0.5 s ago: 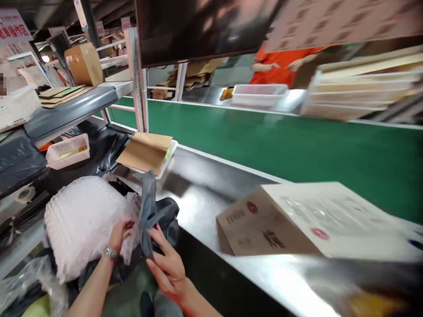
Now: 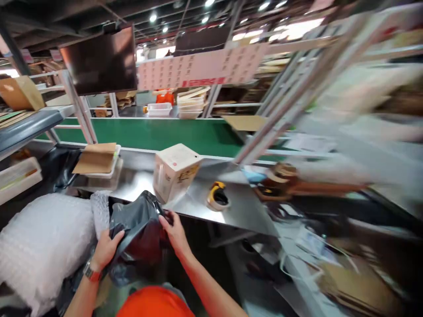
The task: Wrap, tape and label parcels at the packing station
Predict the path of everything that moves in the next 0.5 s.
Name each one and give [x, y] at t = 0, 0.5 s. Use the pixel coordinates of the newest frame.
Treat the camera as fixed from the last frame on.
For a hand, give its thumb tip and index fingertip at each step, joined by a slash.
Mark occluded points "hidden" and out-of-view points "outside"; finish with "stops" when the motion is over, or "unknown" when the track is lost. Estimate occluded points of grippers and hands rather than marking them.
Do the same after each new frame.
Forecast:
dark gray plastic mailer bag: [137, 233] [185, 222]
left hand: [128, 225]/[127, 228] [166, 233]/[157, 224]
right hand: [163, 222]/[165, 216] [200, 237]/[190, 232]

